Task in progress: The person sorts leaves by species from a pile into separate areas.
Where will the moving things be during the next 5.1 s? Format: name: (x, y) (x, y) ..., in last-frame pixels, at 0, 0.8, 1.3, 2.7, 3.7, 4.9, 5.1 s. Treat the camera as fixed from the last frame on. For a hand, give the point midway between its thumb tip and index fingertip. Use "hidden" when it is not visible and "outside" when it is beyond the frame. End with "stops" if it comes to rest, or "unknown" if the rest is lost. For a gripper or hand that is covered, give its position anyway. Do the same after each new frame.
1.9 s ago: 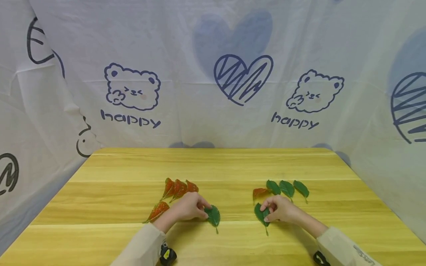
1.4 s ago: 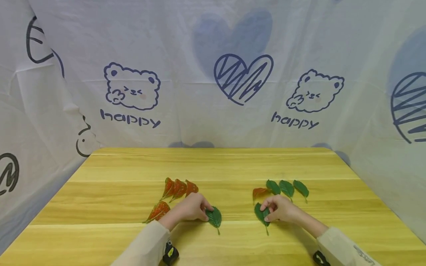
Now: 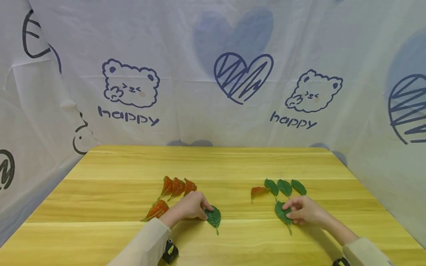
green leaf with pale veins: (214, 216) (214, 216) (214, 217) (213, 217) (215, 218) (224, 222) (224, 222)
left hand: (208, 210) (209, 210) (209, 207) (208, 201) (210, 199) (226, 192) (231, 187)
right hand: (279, 209) (278, 212) (267, 203) (217, 210) (215, 216) (223, 222) (223, 222)

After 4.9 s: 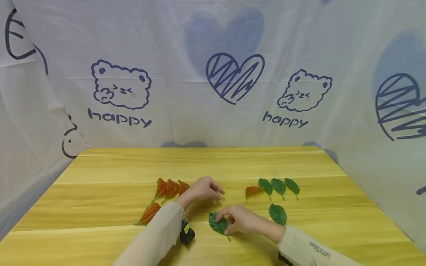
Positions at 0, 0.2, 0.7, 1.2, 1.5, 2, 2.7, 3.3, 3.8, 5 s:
red-orange leaf: (253, 191) (253, 191) (253, 191) (253, 191) (253, 191) (253, 191) (255, 191) (249, 184) (238, 181) (210, 185)
left hand: (221, 192) (226, 187) (235, 184) (241, 185) (243, 184) (244, 184) (247, 185) (241, 179) (231, 176) (204, 181)

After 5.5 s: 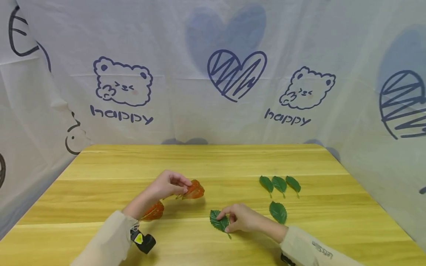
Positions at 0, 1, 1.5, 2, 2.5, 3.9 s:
green leaf with pale veins: (220, 221) (220, 221) (220, 221) (222, 221) (226, 217) (295, 204)
red-orange leaf: (194, 190) (173, 206) (174, 209) stops
left hand: (189, 185) (172, 200) (176, 204) stops
right hand: (219, 221) (219, 222) (219, 222) (220, 222) (224, 216) (290, 202)

